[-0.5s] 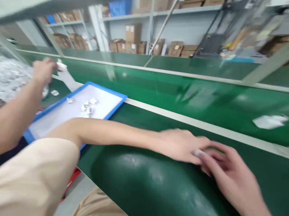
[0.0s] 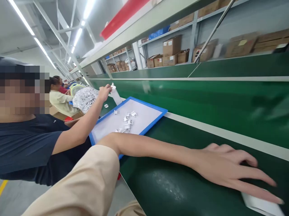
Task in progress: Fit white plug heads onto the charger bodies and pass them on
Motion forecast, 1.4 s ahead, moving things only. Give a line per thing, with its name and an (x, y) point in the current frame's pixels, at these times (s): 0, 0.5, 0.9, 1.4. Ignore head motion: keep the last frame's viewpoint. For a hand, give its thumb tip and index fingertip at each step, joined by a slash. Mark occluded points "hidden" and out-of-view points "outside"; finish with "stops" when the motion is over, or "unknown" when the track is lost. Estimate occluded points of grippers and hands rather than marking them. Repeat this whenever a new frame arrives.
white charger body: (263, 205) outside outside outside
left hand: (258, 191)/(266, 179) outside outside outside

